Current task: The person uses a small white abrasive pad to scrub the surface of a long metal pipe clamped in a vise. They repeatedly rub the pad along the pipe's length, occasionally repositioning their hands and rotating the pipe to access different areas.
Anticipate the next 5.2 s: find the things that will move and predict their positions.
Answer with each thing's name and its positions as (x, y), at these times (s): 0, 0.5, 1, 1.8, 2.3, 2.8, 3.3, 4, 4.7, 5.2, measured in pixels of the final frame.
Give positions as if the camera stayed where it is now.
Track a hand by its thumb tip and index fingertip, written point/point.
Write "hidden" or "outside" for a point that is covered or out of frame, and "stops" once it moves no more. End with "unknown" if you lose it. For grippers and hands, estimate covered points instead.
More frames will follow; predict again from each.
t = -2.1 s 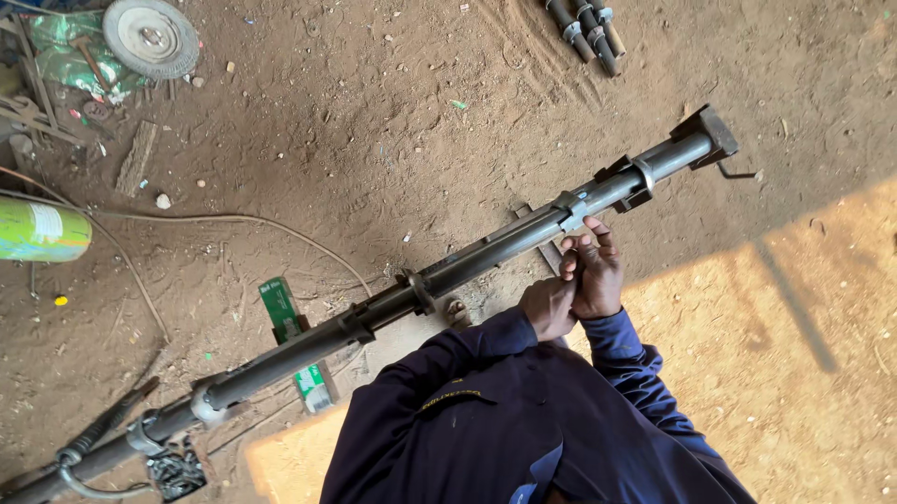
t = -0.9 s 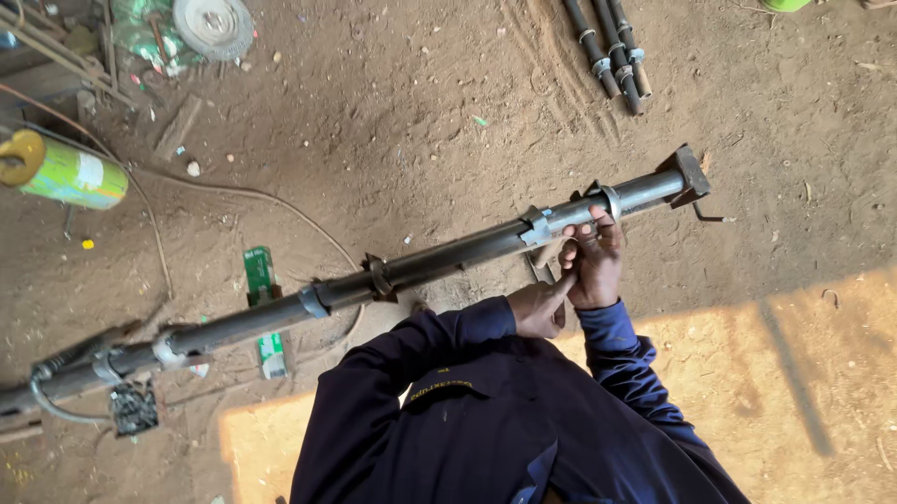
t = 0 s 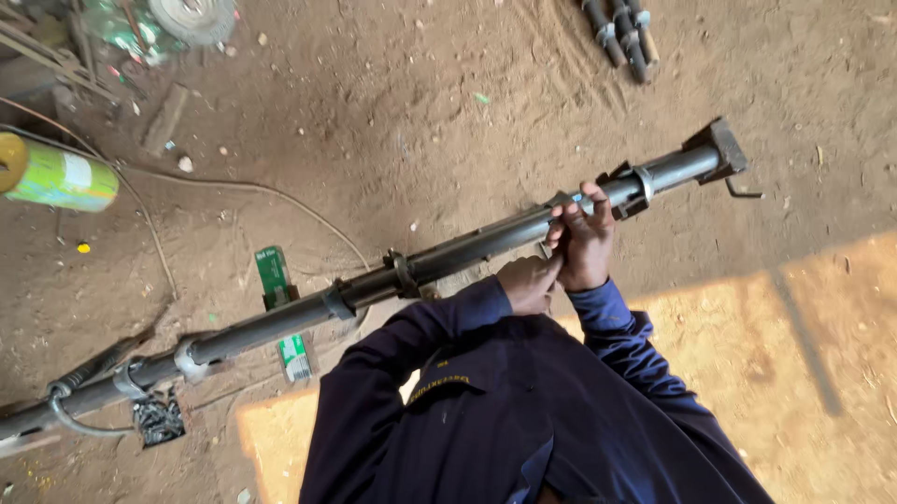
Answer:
left hand: (545, 288)/(551, 266) (551, 270)/(552, 259) (548, 288)/(554, 264) (572, 293)/(574, 261) (572, 295)/(571, 282) (589, 294)/(587, 280) (597, 303)/(595, 283) (586, 313)/(585, 287) (527, 317)/(526, 289) (522, 335)/(541, 286)
right hand: (572, 206)/(584, 184) (577, 206)/(594, 182) (579, 205)/(588, 183) (606, 217)/(599, 206) (618, 224)/(629, 205) (622, 230)/(625, 214) (620, 242)/(622, 232) (616, 247)/(615, 236) (544, 232)/(546, 215) (555, 238)/(561, 220)

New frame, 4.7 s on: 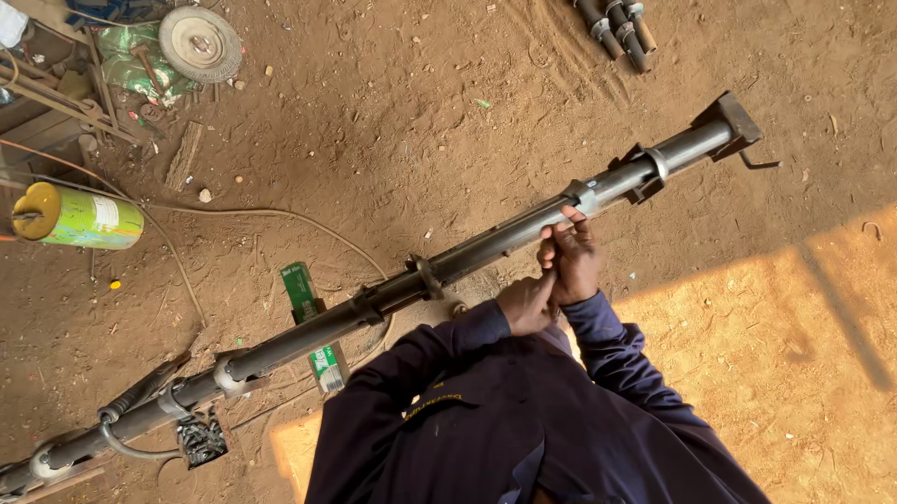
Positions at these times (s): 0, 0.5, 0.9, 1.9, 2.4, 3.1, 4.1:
left hand: (553, 310)/(549, 283) (550, 328)/(564, 279) (569, 313)/(581, 264) (573, 286)/(566, 266) (574, 298)/(576, 259) (562, 281)/(576, 243) (555, 273)/(571, 248)
right hand: (564, 224)/(563, 208) (574, 229)/(579, 211) (584, 211)/(588, 189) (583, 212)/(589, 190) (590, 205)/(594, 183) (599, 201)/(578, 204) (652, 210)/(599, 180)

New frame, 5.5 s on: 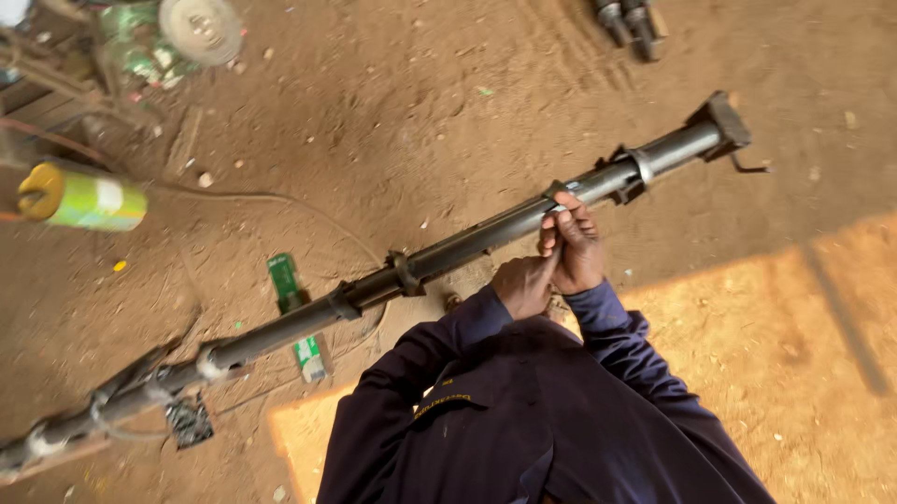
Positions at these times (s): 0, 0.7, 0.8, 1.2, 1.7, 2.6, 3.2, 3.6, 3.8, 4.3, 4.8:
left hand: (550, 283)/(558, 231) (557, 295)/(559, 263) (561, 288)/(569, 249) (556, 301)/(563, 260) (525, 305)/(527, 275) (514, 269)/(512, 250) (535, 291)/(534, 254) (522, 290)/(522, 271) (524, 292)/(528, 267) (494, 306)/(497, 282) (496, 298)/(507, 268)
right hand: (565, 213)/(559, 195) (584, 218)/(567, 211) (596, 213)/(575, 207) (572, 212)/(569, 193) (534, 220)/(529, 209) (552, 224)/(533, 216) (538, 211)/(538, 193) (524, 215)/(529, 195) (534, 211)/(537, 190) (500, 230)/(508, 209) (527, 232)/(508, 226)

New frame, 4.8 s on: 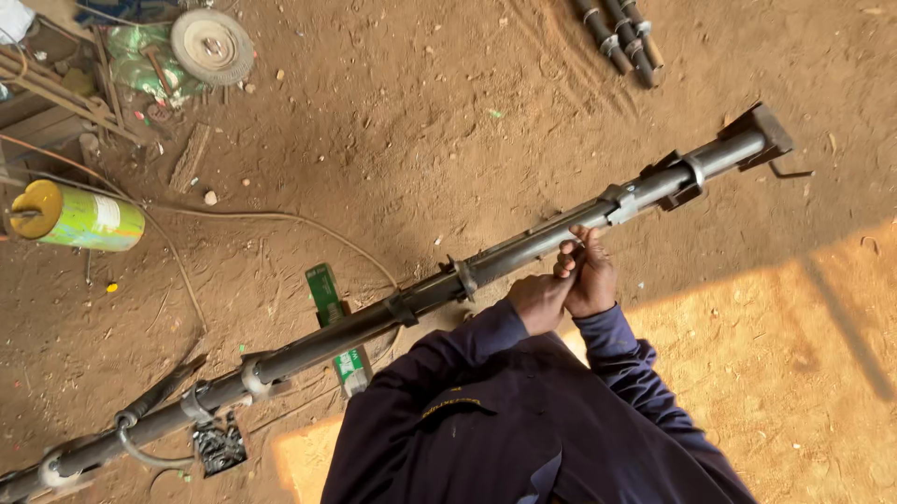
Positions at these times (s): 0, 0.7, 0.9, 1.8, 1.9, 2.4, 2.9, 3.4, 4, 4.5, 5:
left hand: (561, 301)/(572, 271) (591, 286)/(585, 291) (600, 289)/(608, 260) (554, 320)/(555, 304) (561, 319)/(559, 308) (597, 327)/(594, 312) (590, 327)/(592, 310) (613, 334)/(614, 308) (622, 326)/(623, 288) (612, 337)/(615, 289) (571, 329)/(577, 289)
right hand: (595, 234)/(575, 229) (594, 245)/(584, 235) (619, 241)/(608, 230) (612, 258)/(626, 246) (619, 267)/(641, 256) (658, 274)/(648, 262) (651, 265)/(638, 258) (669, 266)/(657, 258) (658, 250)/(644, 245) (640, 242)/(636, 229) (599, 235)/(601, 216)

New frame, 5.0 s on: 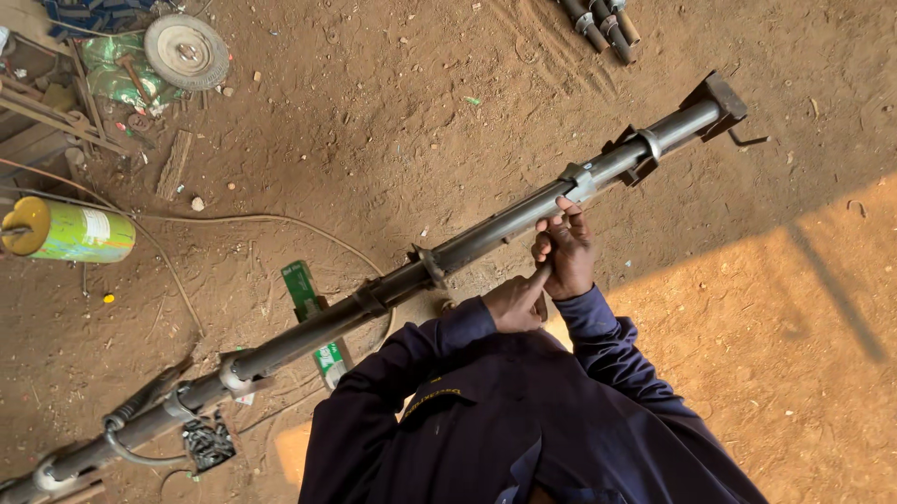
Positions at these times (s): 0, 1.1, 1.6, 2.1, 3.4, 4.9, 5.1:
left hand: (540, 314)/(545, 274) (502, 300)/(500, 293) (496, 306)/(502, 286) (506, 286)/(516, 267) (604, 288)/(616, 279) (613, 267)/(609, 269) (600, 270)/(600, 271)
right hand: (557, 218)/(559, 199) (514, 238)/(523, 221) (518, 232)/(526, 214) (570, 246)/(549, 234) (666, 267)/(656, 256) (660, 252)/(647, 248) (642, 251)/(632, 249)

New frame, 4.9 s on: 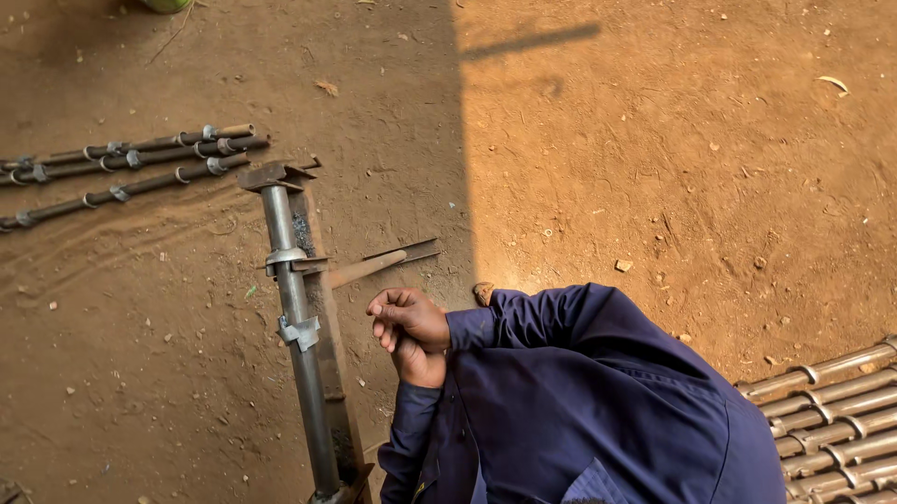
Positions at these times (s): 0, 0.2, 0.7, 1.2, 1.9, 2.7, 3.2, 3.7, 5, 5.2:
left hand: (394, 323)/(393, 331) (395, 332)/(394, 336) (396, 329)/(399, 324) (403, 322)/(409, 310) (394, 326)/(394, 326) (414, 300)/(409, 311) (378, 226)/(281, 212) (265, 116)/(220, 118) (396, 383)/(366, 359) (378, 384)/(336, 369)
right hand: (377, 305)/(371, 313) (373, 316)/(369, 324) (377, 315)/(375, 323) (389, 302)/(385, 308) (393, 314)/(389, 320) (421, 286)/(416, 302) (462, 210)/(455, 229) (452, 249)/(449, 266) (351, 317)/(339, 328) (323, 349)/(308, 356)

